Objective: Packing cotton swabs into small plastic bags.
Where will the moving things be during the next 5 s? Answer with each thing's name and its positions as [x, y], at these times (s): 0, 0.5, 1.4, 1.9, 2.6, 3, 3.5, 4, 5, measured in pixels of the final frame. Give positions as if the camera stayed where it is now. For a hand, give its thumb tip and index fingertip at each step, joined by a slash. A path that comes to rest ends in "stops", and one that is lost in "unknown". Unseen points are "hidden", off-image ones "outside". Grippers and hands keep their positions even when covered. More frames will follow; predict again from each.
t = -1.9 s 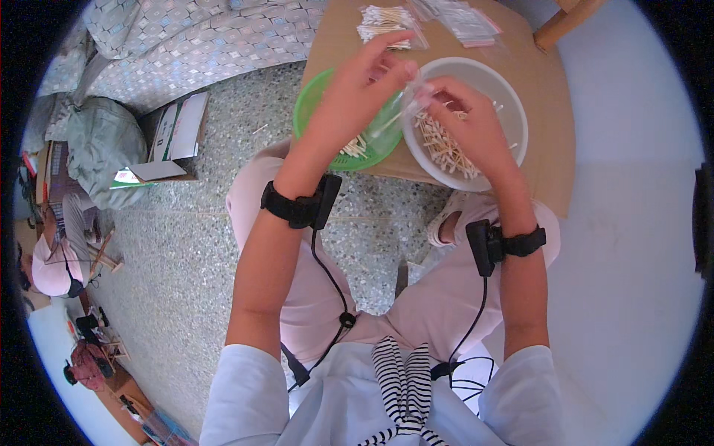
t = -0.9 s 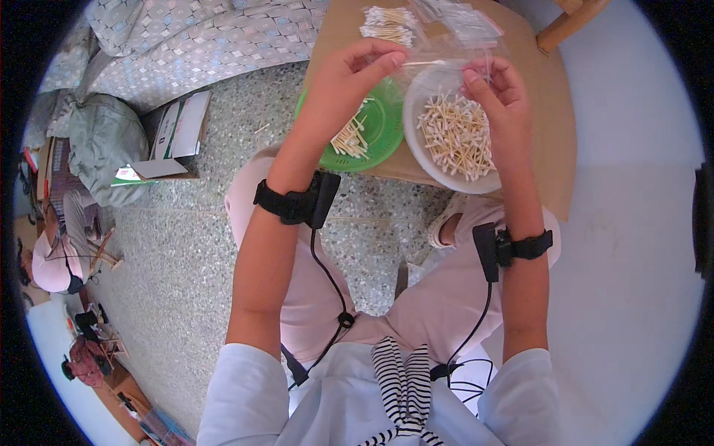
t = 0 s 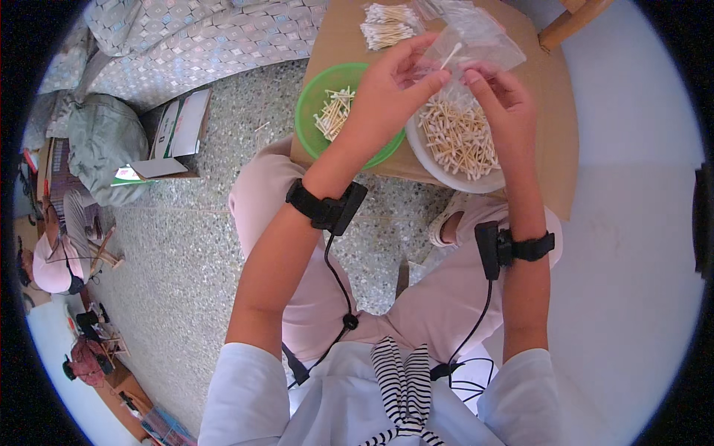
small clear zip bag: [474, 54] [457, 47] [461, 44] [459, 42] [444, 58] [425, 116] [413, 120] [405, 118] [409, 124]
wooden cotton swab: [445, 62] [430, 51] [435, 51] [432, 48] [420, 49] [398, 96] [391, 99] [386, 100] hidden
left hand: [443, 73]/[437, 51] [433, 62]/[435, 56] [441, 67]/[439, 58] [442, 66]/[438, 47] [425, 68]/[422, 59] [394, 101]/[399, 94] [388, 94]/[386, 87] [394, 75]/[391, 66] [413, 81]/[410, 74]
right hand: [469, 78]/[463, 66] [487, 65]/[479, 53] [476, 71]/[476, 64] [479, 69]/[481, 62] [474, 74]/[460, 66] [465, 93]/[451, 83] [455, 116]/[451, 109] [458, 139]/[455, 98] [476, 100]/[475, 85]

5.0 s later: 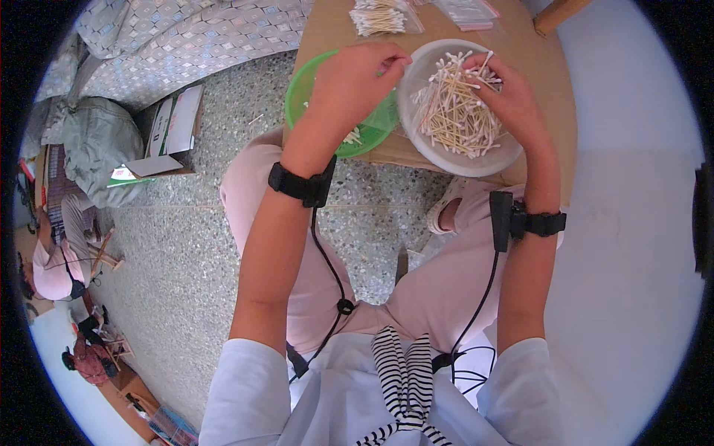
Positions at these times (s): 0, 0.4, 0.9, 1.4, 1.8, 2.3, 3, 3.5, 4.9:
small clear zip bag: [397, 107] [397, 107] [397, 107] [397, 107] [397, 107] [397, 107] [397, 107] [400, 96] [386, 85]
wooden cotton swab: hidden hidden hidden [381, 85] [381, 85] hidden hidden hidden [370, 105]
wooden cotton swab: [483, 67] [487, 64] [468, 56] [428, 41] [434, 31] [450, 41] [433, 70] [438, 70] [394, 64]
left hand: [405, 66]/[402, 59] [408, 67]/[403, 60] [436, 71]/[441, 56] [406, 41]/[402, 33] [404, 40]/[399, 24] [420, 56]/[421, 39] [400, 154]/[425, 76] [407, 118]/[416, 74] [388, 80]/[383, 60]
right hand: [470, 84]/[469, 69] [474, 75]/[467, 65] [465, 62]/[455, 57] [452, 57]/[440, 49] [474, 43]/[463, 29] [474, 47]/[469, 31] [466, 65]/[464, 63] [470, 77]/[471, 73] [425, 83]/[420, 66]

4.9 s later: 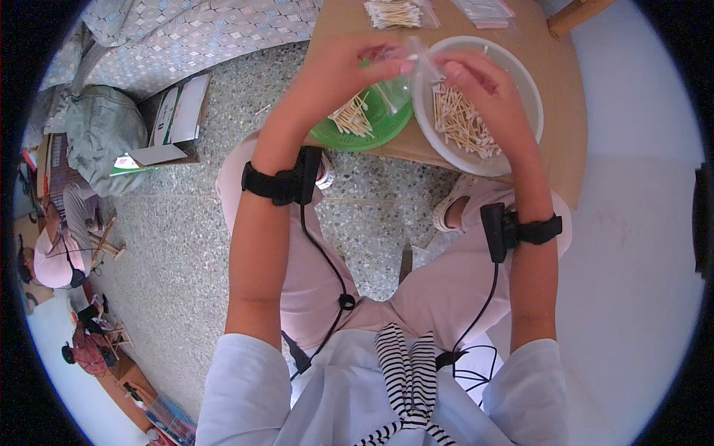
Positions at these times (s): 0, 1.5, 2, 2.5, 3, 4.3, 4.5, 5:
small clear zip bag: [406, 78] [388, 33] [416, 27] [436, 31] [451, 58] [422, 73] [408, 78] [422, 79]
wooden cotton swab: [385, 98] [395, 54] [393, 35] [399, 36] [415, 68] hidden hidden hidden
wooden cotton swab: [411, 58] [436, 40] [414, 40] [404, 38] [420, 63] hidden hidden hidden
left hand: [404, 74]/[399, 54] [442, 51]/[436, 40] [434, 51]/[431, 41] [413, 35]/[410, 27] [426, 72]/[427, 55] [404, 55]/[410, 47] [413, 64]/[412, 39] [437, 102]/[440, 41]
right hand: [442, 78]/[436, 62] [455, 58]/[450, 52] [465, 55]/[460, 59] [470, 58]/[465, 62] [470, 52]/[471, 32] [457, 70]/[457, 62] [443, 73]/[447, 65] [441, 79]/[434, 77]

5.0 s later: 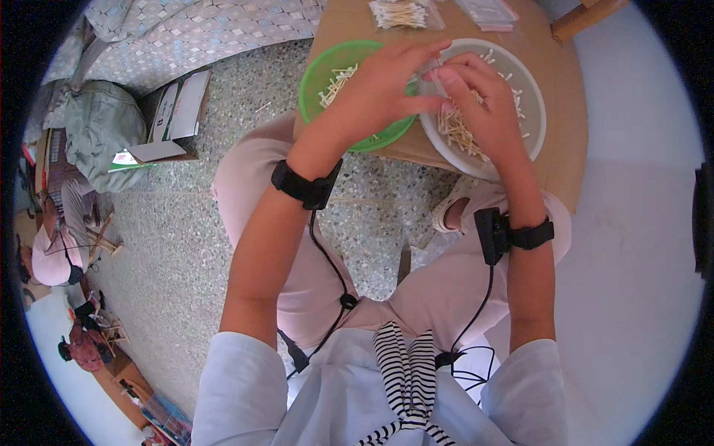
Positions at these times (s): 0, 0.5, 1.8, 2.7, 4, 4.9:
small clear zip bag: [426, 80] [430, 84] [414, 99] [414, 99] [428, 63] [448, 32]
wooden cotton swab: hidden hidden [445, 49] [492, 71] [443, 56] [439, 30]
left hand: [440, 104]/[445, 43] [428, 102]/[450, 48] [432, 59]/[429, 49] [436, 110]/[438, 48] [441, 79]/[434, 46] [437, 50]/[434, 39]
right hand: [445, 81]/[437, 78] [471, 93]/[470, 81] [463, 65]/[461, 56] [507, 66]/[502, 50] [460, 65]/[455, 51] [477, 56]/[476, 44]

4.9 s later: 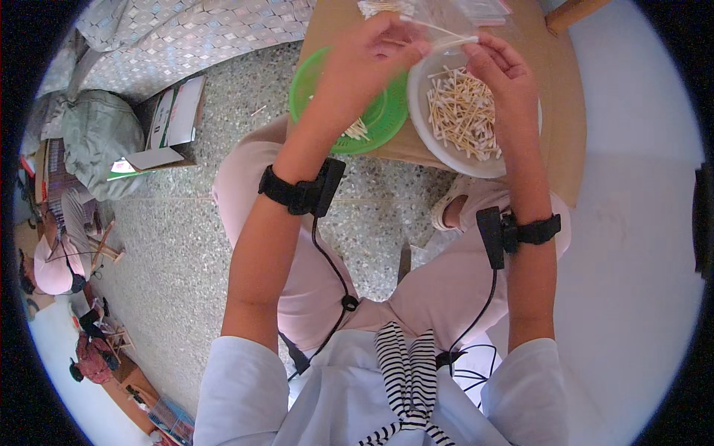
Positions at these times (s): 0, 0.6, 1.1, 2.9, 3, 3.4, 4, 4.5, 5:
small clear zip bag: [437, 28] [401, 38] [400, 26] [447, 37] [448, 36] [455, 29] [459, 64] [454, 55] [448, 52]
wooden cotton swab: [431, 27] [421, 52] [386, 35] [401, 37] [401, 37] [398, 33] [415, 46] [439, 45] [436, 53]
left hand: [428, 47]/[425, 36] [455, 75]/[443, 53] [419, 45]/[413, 41] [421, 39]/[419, 34] [420, 38]/[418, 33] [418, 35]/[415, 22] [433, 58]/[429, 51] [406, 62]/[405, 46] [402, 52]/[400, 47]
right hand: [470, 51]/[469, 39] [457, 54]/[452, 45] [445, 62]/[449, 61] [462, 54]/[455, 48] [462, 54]/[456, 47] [472, 53]/[467, 44] [489, 50]/[485, 23] [467, 54]/[466, 42] [464, 58]/[463, 47]

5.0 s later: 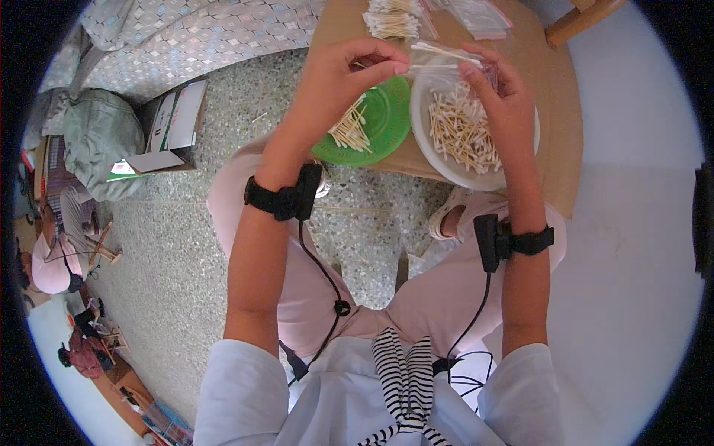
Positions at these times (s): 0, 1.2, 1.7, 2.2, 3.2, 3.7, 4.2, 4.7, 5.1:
small clear zip bag: [446, 67] [421, 75] [422, 68] [420, 83] [416, 78] [433, 118] [386, 99] [393, 105] hidden
wooden cotton swab: [435, 66] [412, 72] [408, 64] [416, 77] [411, 82] hidden hidden hidden hidden
left hand: [402, 66]/[400, 60] [386, 73]/[382, 69] [375, 60]/[379, 53] [385, 74]/[388, 71] [365, 69]/[371, 66] [417, 121]/[417, 96] [390, 109]/[381, 73] [419, 94]/[418, 62] [438, 106]/[434, 92]
right hand: [463, 71]/[461, 60] [430, 86]/[432, 78] [442, 80]/[442, 75] [434, 89]/[432, 84] [459, 85]/[452, 84] [454, 87]/[443, 78] [457, 123]/[455, 107] [455, 99]/[458, 89] [460, 93]/[457, 85]

